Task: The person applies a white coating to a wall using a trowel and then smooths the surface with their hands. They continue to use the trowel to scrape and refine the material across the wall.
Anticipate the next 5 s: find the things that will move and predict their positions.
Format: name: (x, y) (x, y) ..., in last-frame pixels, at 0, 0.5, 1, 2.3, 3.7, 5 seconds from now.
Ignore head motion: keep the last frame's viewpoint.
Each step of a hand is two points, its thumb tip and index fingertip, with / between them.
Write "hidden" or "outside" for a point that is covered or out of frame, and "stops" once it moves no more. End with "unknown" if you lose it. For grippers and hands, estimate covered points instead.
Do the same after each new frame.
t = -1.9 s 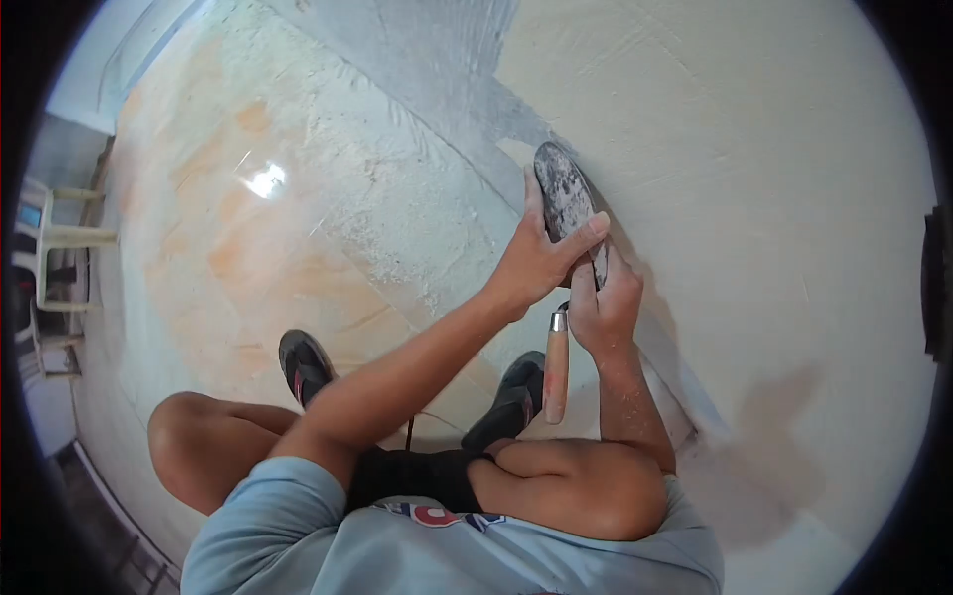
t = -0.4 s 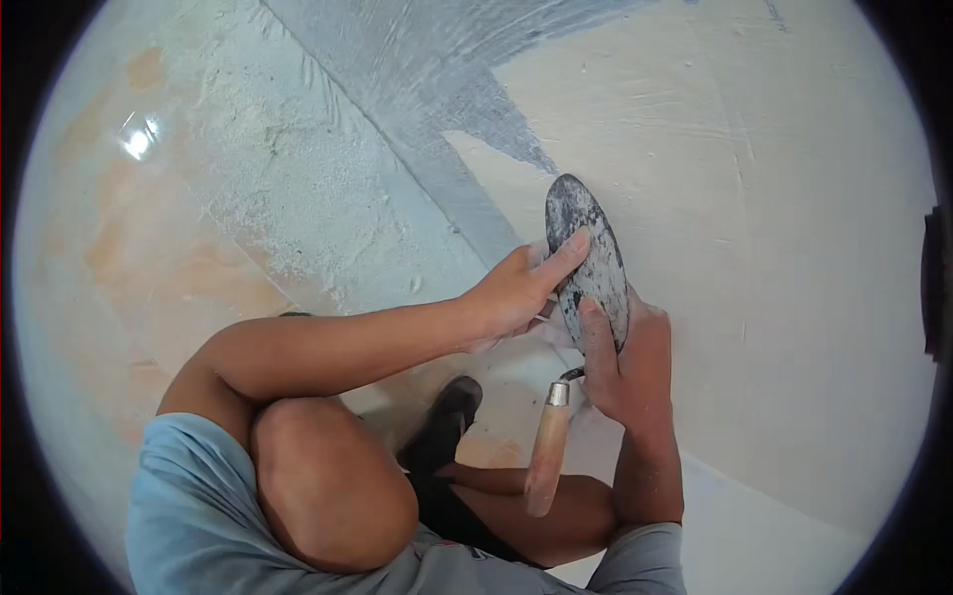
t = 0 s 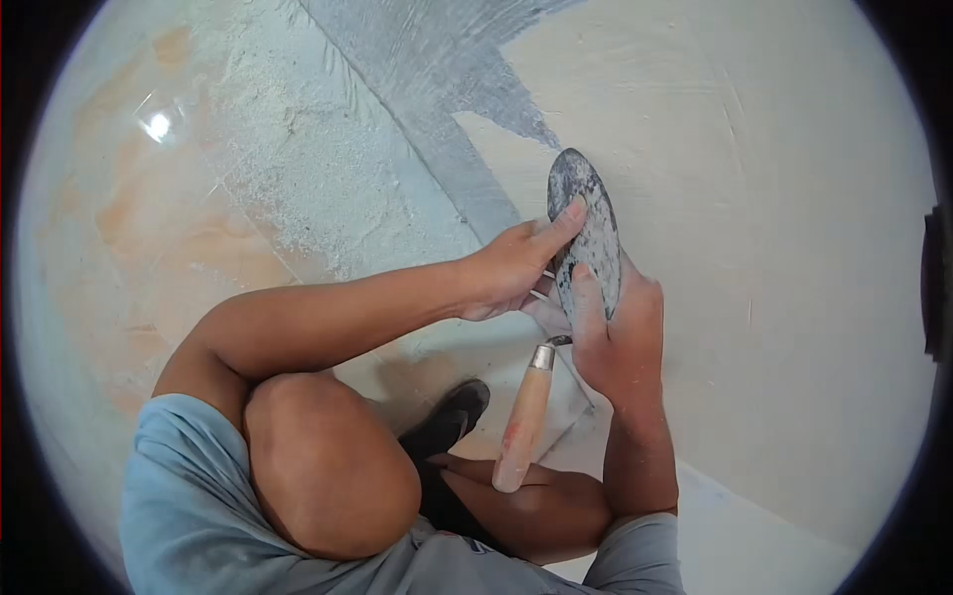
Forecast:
metal trowel with wooden handle: (587, 253) (587, 260) (583, 256) (589, 256) (573, 250) (541, 255)
left hand: (577, 199)/(594, 255) (586, 209)/(585, 263) (580, 197)/(583, 254) (586, 207)/(590, 273) (569, 200)/(562, 255) (543, 191)/(565, 210)
right hand: (585, 275)/(582, 244) (591, 277)/(582, 256) (586, 273)/(582, 237) (594, 277)/(595, 215) (591, 258)/(623, 196) (568, 239)/(560, 188)

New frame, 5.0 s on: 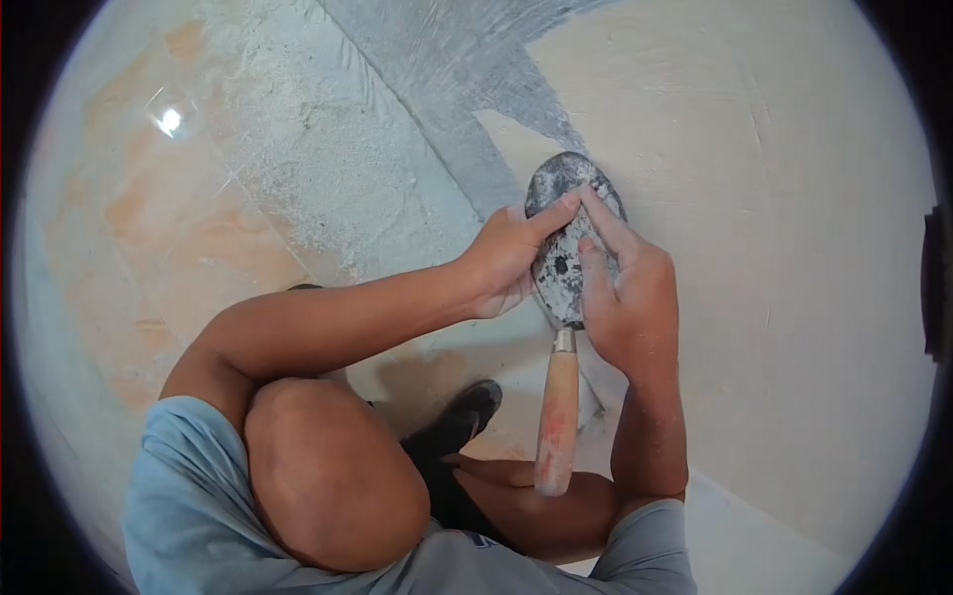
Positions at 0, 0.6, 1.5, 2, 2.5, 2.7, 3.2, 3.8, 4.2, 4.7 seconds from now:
metal trowel with wooden handle: (564, 257) (568, 258) (571, 254) (572, 259) (576, 263) (564, 250) (555, 243) (534, 224) (538, 228) (529, 223)
left hand: (567, 192)/(588, 212) (568, 195)/(591, 215) (570, 188)/(592, 214) (572, 195)/(592, 220) (579, 204)/(594, 231) (569, 193)/(589, 221) (556, 188)/(577, 214) (542, 172)/(563, 196) (541, 174)/(567, 198) (535, 167)/(558, 197)
right hand: (593, 242)/(586, 189) (596, 239)/(585, 193) (586, 226)/(578, 183) (592, 235)/(583, 192) (599, 249)/(591, 207) (590, 236)/(581, 197) (581, 224)/(569, 187) (562, 206)/(551, 174) (560, 208)/(549, 174) (555, 202)/(543, 168)

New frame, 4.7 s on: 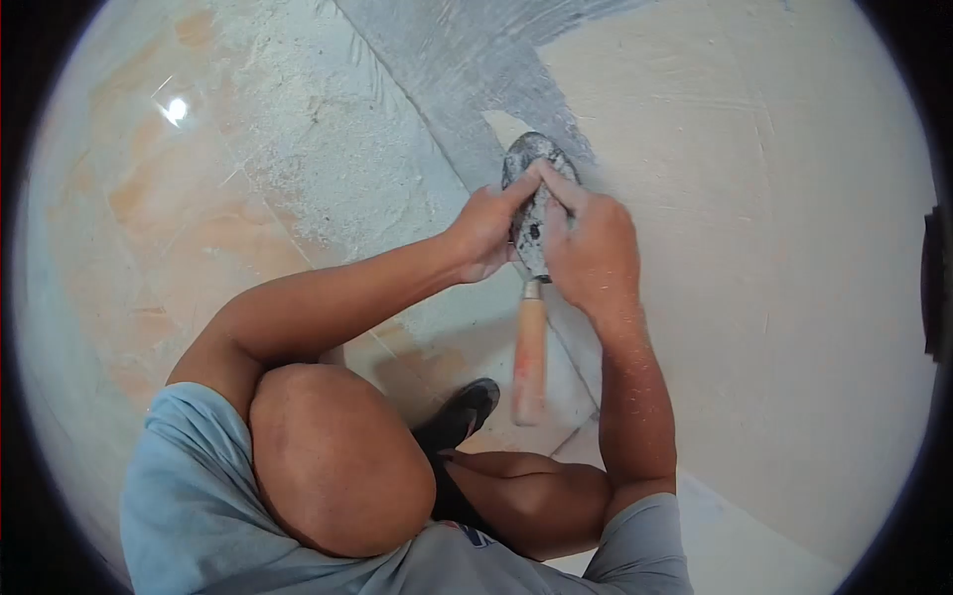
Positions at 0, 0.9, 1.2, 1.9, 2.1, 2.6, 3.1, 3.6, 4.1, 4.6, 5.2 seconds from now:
metal trowel with wooden handle: (535, 223) (522, 210) (516, 202) (514, 205) (499, 190) (504, 196) (533, 218) (529, 218) (506, 196) (551, 240) (562, 249)
left hand: (542, 168)/(564, 198) (528, 159)/(550, 183) (523, 152)/(548, 178) (514, 155)/(540, 179) (500, 140)/(531, 164) (503, 148)/(531, 176) (533, 158)/(555, 187) (529, 159)/(551, 190) (509, 146)/(537, 175) (553, 181)/(571, 212) (565, 190)/(581, 228)
right hand: (561, 203)/(550, 169) (547, 192)/(541, 164) (539, 188)/(531, 157) (530, 186)/(521, 160) (520, 169)/(513, 143) (513, 169)/(507, 144) (553, 191)/(540, 156) (548, 199)/(537, 169) (533, 186)/(526, 157) (574, 228)/(559, 186) (589, 236)/(578, 194)

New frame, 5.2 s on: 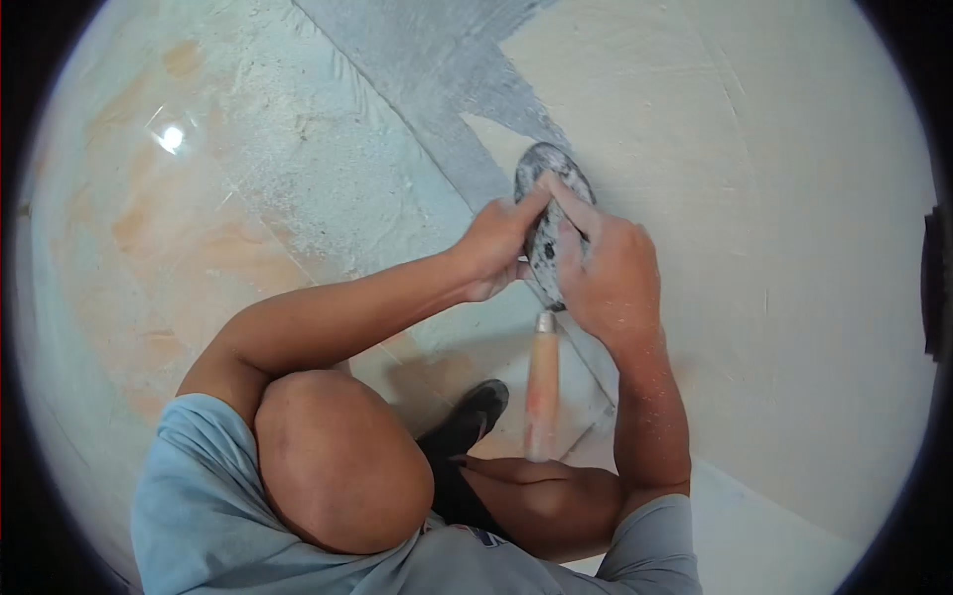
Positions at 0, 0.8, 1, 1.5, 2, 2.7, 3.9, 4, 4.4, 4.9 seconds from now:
metal trowel with wooden handle: (548, 241) (571, 261) (579, 268) (568, 256) (549, 242) (546, 247) (579, 269) (574, 258) (565, 257) (531, 225)
left hand: (546, 182)/(567, 219) (565, 191)/(578, 225) (577, 196)/(591, 236) (563, 192)/(581, 231) (549, 184)/(566, 225) (545, 184)/(558, 221) (578, 197)/(585, 235) (573, 194)/(584, 237) (563, 187)/(578, 229) (532, 169)/(545, 209)
right hand: (571, 226)/(557, 185) (598, 245)/(583, 203) (599, 247)/(585, 202) (594, 247)/(579, 203) (579, 233)/(566, 197) (569, 232)/(554, 195) (598, 245)/(583, 199) (603, 245)/(587, 204) (590, 244)/(574, 198) (555, 210)/(539, 181)

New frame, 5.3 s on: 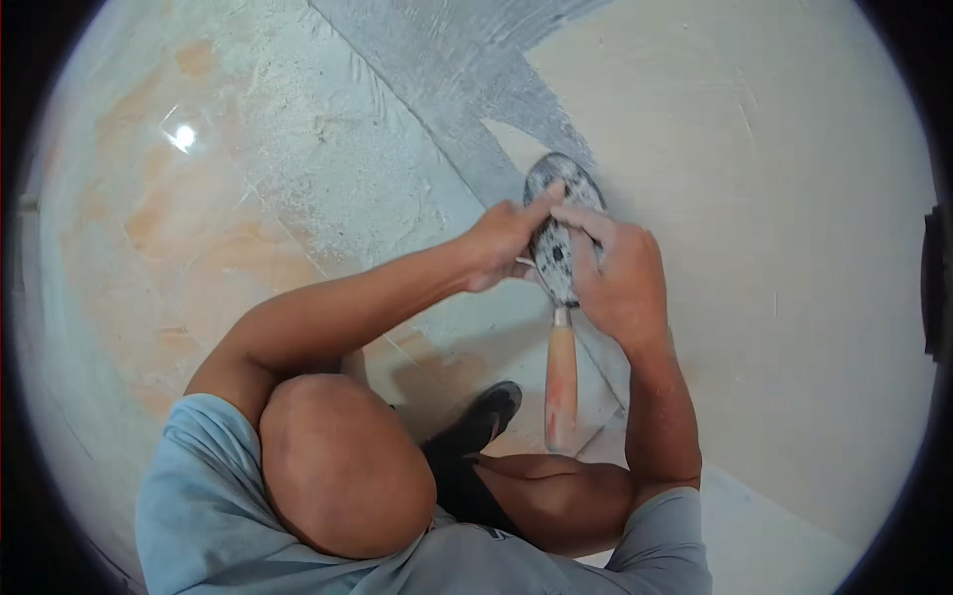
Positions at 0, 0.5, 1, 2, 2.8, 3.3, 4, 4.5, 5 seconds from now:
metal trowel with wooden handle: (560, 245) (543, 225) (541, 221) (517, 205) (505, 197) (499, 201) (488, 186) (503, 195) (498, 193)
left hand: (560, 181)/(570, 229) (540, 167)/(557, 211) (537, 165)/(553, 205) (516, 151)/(535, 190) (498, 145)/(522, 182) (497, 151)/(522, 186) (484, 138)/(513, 173) (498, 143)/(523, 184) (491, 137)/(516, 177)
right hand: (578, 225)/(563, 207) (567, 217)/(555, 202) (559, 202)/(545, 189) (537, 192)/(524, 180) (519, 176)/(503, 163) (515, 184)/(500, 173) (506, 177)/(494, 167) (514, 181)/(503, 168) (515, 181)/(501, 173)

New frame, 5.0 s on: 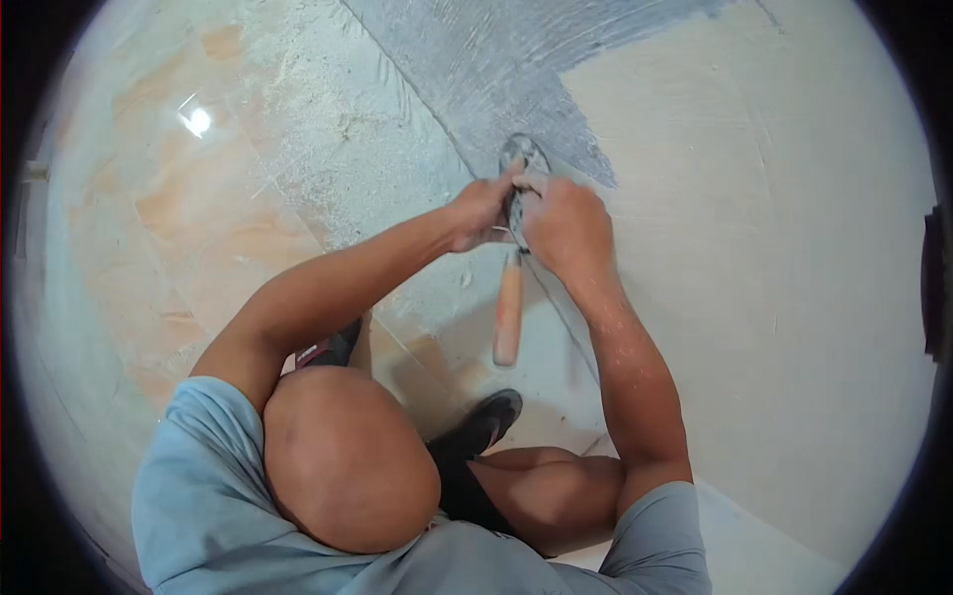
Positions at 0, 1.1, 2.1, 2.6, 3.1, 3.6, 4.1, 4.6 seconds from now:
metal trowel with wooden handle: (518, 205) (539, 216) (538, 225) (533, 225) (533, 225) (536, 225) (534, 217) (531, 215)
left hand: (516, 151)/(535, 192) (562, 223)/(507, 181) (572, 239)/(517, 156) (558, 233)/(501, 169) (565, 238)/(508, 184) (570, 238)/(512, 171) (571, 235)/(514, 177) (567, 230)/(512, 176)
right hand: (536, 195)/(523, 187) (511, 315)/(544, 280) (504, 300)/(537, 268) (500, 287)/(539, 257) (499, 291)/(532, 260) (505, 299)/(538, 268) (502, 288)/(537, 258) (496, 288)/(530, 258)

